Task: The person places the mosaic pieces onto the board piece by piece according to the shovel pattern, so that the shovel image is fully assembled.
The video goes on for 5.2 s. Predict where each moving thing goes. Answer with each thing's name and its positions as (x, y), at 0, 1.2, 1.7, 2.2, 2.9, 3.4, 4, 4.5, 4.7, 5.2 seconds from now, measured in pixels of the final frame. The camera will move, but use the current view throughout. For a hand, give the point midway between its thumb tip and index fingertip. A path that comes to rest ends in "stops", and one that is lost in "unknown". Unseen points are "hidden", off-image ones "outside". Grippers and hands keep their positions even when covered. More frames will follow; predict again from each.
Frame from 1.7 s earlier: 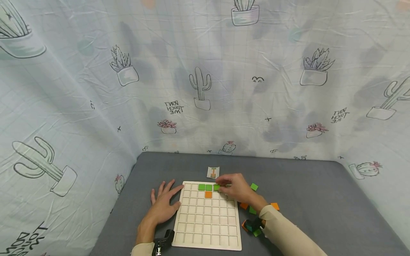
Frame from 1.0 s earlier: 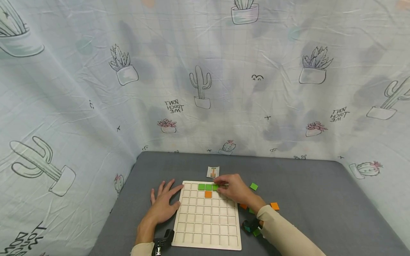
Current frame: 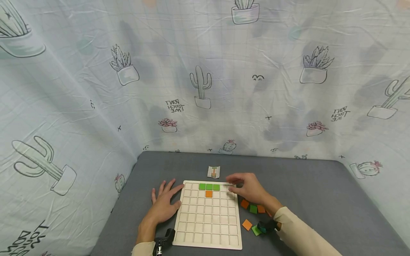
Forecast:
orange square tile: (275, 206) (275, 206) (275, 206) (275, 206) (275, 206) (275, 204) (272, 198) (251, 188) (241, 188) (224, 188)
right hand: (226, 186) (264, 195) (273, 199) (274, 204) (274, 206) (274, 205) (273, 200) (253, 189) (243, 188) (224, 189)

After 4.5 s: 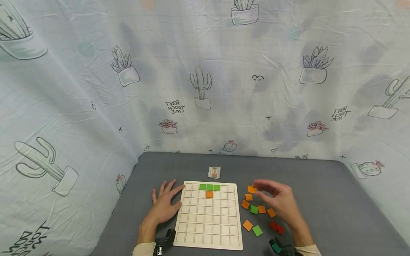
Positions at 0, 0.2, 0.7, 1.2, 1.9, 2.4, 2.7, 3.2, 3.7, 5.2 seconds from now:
orange square tile: (252, 189) (241, 189) (225, 189) (214, 196) (210, 201) stops
right hand: (254, 190) (243, 189) (225, 189) (214, 196) (209, 201) (207, 202) (207, 202) (209, 198) (227, 196) (268, 210)

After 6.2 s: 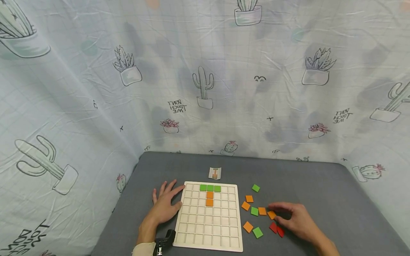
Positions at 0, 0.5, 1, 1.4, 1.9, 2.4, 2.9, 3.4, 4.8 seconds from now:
orange square tile: (272, 215) (272, 212) (270, 205) (258, 201) (241, 201) (224, 205) (214, 207) (209, 210) (208, 211)
right hand: (270, 216) (271, 213) (271, 207) (258, 202) (241, 202) (223, 205) (212, 209) (208, 212) (205, 212)

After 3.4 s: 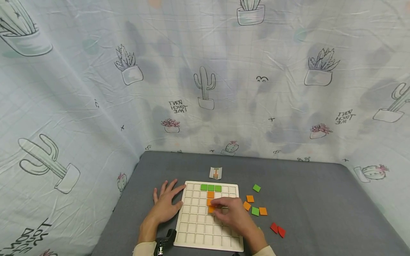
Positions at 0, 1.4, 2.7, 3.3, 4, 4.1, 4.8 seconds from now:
right hand: (209, 211) (206, 212) (239, 214) (261, 212) stops

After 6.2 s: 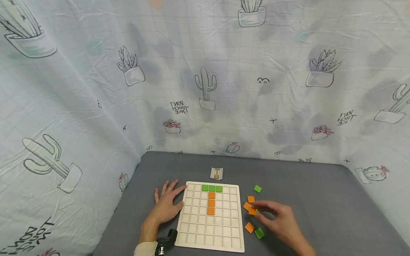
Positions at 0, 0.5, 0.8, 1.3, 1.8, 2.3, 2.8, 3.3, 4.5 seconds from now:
orange square tile: (252, 210) (239, 213) (229, 215) (218, 218) (212, 220) stops
right hand: (251, 212) (238, 215) (228, 217) (218, 220) (211, 221) (208, 223) (207, 223) (208, 222) (246, 222)

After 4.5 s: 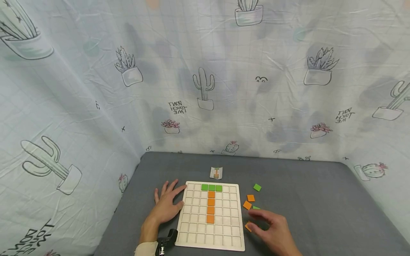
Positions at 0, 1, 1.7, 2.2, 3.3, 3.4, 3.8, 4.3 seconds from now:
red mosaic piece: (283, 231) (283, 231) (282, 231) (283, 231) (253, 217) (248, 216) (233, 215) (221, 214)
right hand: (246, 221) (282, 231) (281, 232) (282, 232) (252, 220) (248, 219) (233, 217) (220, 217)

